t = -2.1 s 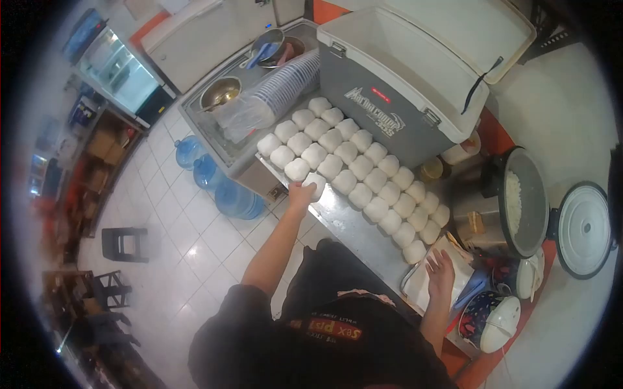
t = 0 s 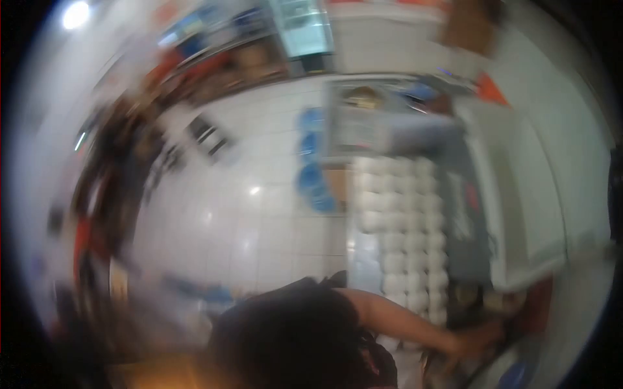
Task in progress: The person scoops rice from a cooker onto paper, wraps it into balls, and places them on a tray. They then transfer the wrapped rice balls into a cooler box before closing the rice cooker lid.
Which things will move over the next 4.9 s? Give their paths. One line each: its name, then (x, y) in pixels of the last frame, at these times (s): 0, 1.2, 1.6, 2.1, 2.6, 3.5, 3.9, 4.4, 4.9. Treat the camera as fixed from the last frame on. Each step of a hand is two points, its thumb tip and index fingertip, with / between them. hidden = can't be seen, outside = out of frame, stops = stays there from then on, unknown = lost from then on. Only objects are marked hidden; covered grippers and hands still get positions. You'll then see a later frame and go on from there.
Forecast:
blue plastic rice scoop: hidden (499, 360) (489, 368) (498, 367) outside (383, 381) outside outside outside

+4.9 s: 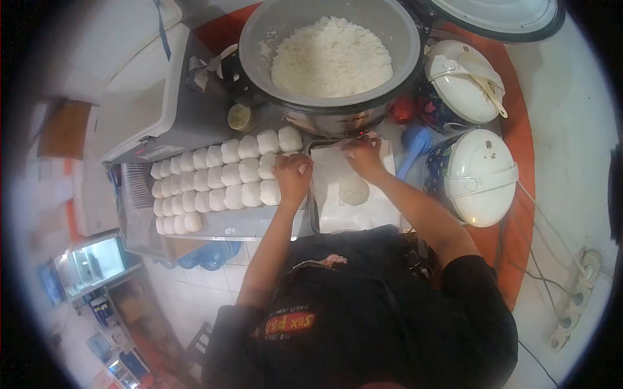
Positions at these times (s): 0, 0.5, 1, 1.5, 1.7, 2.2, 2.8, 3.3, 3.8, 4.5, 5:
left hand: (310, 164)/(309, 162) (337, 166)/(339, 163) (318, 164)/(314, 160) (313, 166)/(312, 164) (312, 166)/(315, 165) (314, 166)/(315, 164) (325, 179)/(327, 164) (335, 200)/(338, 193) (318, 185)/(319, 180) (332, 202)/(341, 205) (344, 199)/(342, 196)
right hand: (349, 157)/(344, 149) (371, 161)/(370, 158) (371, 154)/(370, 154) (332, 169)/(332, 164) (330, 168)/(330, 162) (322, 171)/(324, 169) (356, 160)/(356, 155) (362, 206)/(349, 185) (377, 214)/(358, 195) (360, 218)/(356, 198) (368, 192)/(368, 185)

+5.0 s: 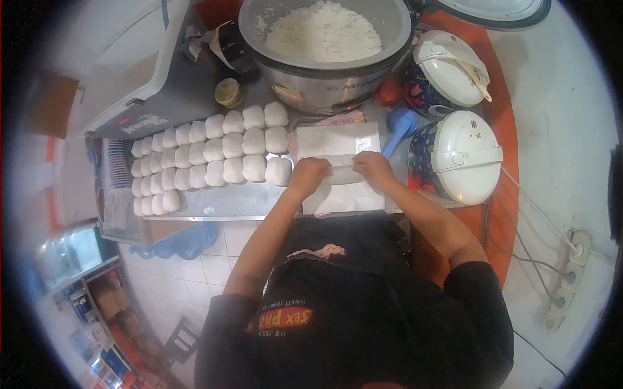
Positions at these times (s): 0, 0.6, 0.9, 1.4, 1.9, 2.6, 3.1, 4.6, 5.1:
blue plastic rice scoop: (401, 124) (401, 124) (401, 124) (401, 124) (401, 124) (401, 124) (403, 121) (329, 23) (306, 53)
white paper wrapper for a rice ball: (341, 171) (338, 167) (338, 167) (337, 163) (333, 161) (256, 166) (191, 201) (183, 201) (183, 201)
left hand: (329, 174)/(328, 172) (320, 163)/(321, 158) (318, 177)/(323, 167) (319, 164)/(321, 160) (320, 176)/(320, 170) (251, 180)/(244, 167) (187, 200)/(186, 205) (238, 35)/(228, 20) (237, 35)/(228, 22)
right hand: (354, 168)/(354, 162) (352, 159)/(350, 155) (362, 170)/(355, 163) (355, 152)/(354, 149) (325, 161)/(346, 154) (245, 169)/(265, 147) (389, 135)/(408, 131) (338, 15)/(338, 9) (321, 47)/(317, 40)

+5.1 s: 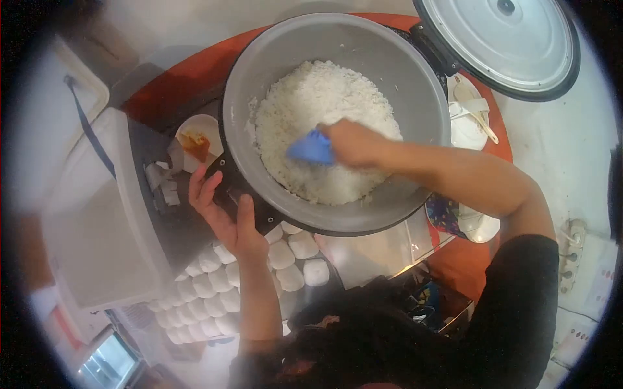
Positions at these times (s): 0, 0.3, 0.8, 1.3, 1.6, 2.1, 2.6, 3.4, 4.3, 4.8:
blue plastic rice scoop: (311, 149) (309, 181) (300, 108) (393, 251) (367, 242) (403, 209) (410, 179) (410, 185) stops
white paper wrapper for a rice ball: (370, 255) (370, 255) (370, 255) (370, 255) (370, 255) (370, 255) (373, 248) (375, 255) (370, 264) (380, 267)
left hand: (247, 196)/(219, 173) (249, 195)/(220, 172) (249, 220)/(214, 206) (349, 261)/(347, 237) (345, 264)/(344, 233) (328, 229)/(318, 223) (326, 224)/(322, 226) (360, 256)/(364, 245) (358, 277)/(348, 273) (375, 278)/(371, 271)
right hand: (341, 149)/(327, 134) (340, 178)/(328, 166) (313, 144)/(310, 143) (404, 275)/(396, 259) (386, 264)/(374, 251) (410, 237)/(416, 215) (419, 203)/(422, 184) (388, 244)/(380, 236) (389, 268)/(376, 256) (383, 260)/(376, 252)

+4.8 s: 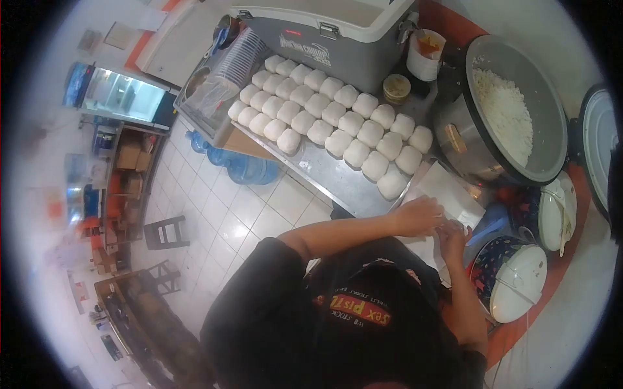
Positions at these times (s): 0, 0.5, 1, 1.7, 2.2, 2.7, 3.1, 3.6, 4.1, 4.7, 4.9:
paper-wrapped rice ball: (274, 130) (274, 130) (274, 130) (274, 130) (274, 130) (274, 130) (274, 128) (278, 131) (275, 131) (244, 91) (237, 90)
white paper wrapper for a rice ball: (289, 141) (289, 141) (289, 141) (289, 141) (289, 141) (289, 141) (289, 141) (291, 144) (274, 113) (301, 12) (292, 32)
white paper wrapper for a rice ball: (433, 231) (437, 215) (434, 217) (432, 217) (428, 212) (327, 167) (315, 152) (313, 155) (290, 128) (295, 77) (296, 65)
paper-wrapped rice ball: (260, 124) (260, 124) (260, 124) (260, 124) (260, 124) (260, 124) (263, 121) (265, 124) (262, 124) (236, 94) (223, 95)
left hand: (435, 222)/(437, 214) (428, 204)/(425, 202) (424, 205)/(424, 203) (426, 205)/(427, 205) (413, 215)/(422, 207) (313, 167)/(316, 157) (275, 132)/(267, 117) (277, 136)/(271, 121) (274, 137)/(270, 119) (228, 79)/(248, 88) (210, 83)/(232, 85)
right hand: (436, 233)/(438, 224) (455, 222)/(456, 217) (449, 226)/(448, 221) (450, 214)/(452, 213) (423, 208)/(441, 209) (322, 171)/(340, 159) (297, 144)/(319, 144) (281, 148)/(304, 140) (260, 112)/(288, 111) (290, 18)/(319, 12) (282, 36)/(310, 33)

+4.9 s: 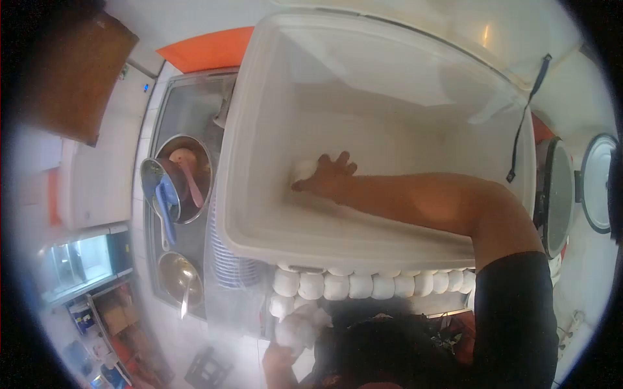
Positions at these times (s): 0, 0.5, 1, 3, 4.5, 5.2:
paper-wrapped rice ball: (310, 321) (250, 339) (418, 163) (473, 220) hidden hidden
white paper wrapper for a rice ball: (305, 173) (306, 190) (306, 190) (306, 190) hidden hidden
white paper wrapper for a rice ball: (373, 252) (333, 192) (333, 192) (333, 192) hidden hidden
paper-wrapped rice ball: (291, 333) (206, 386) (392, 163) (457, 220) hidden hidden
pair of paper-wrapped rice balls: (462, 281) (462, 281) (462, 281) (549, 246) hidden hidden
left hand: (286, 351)/(298, 320) (243, 376)/(242, 302) (437, 174)/(404, 154) (218, 341)/(210, 331) (319, 317)/(297, 301) (317, 317)/(296, 300)
right hand: (298, 191)/(326, 159) (372, 157)/(374, 133) (550, 307)/(555, 290) (550, 237)/(556, 189) (420, 291)/(430, 280) (421, 290)/(442, 275)

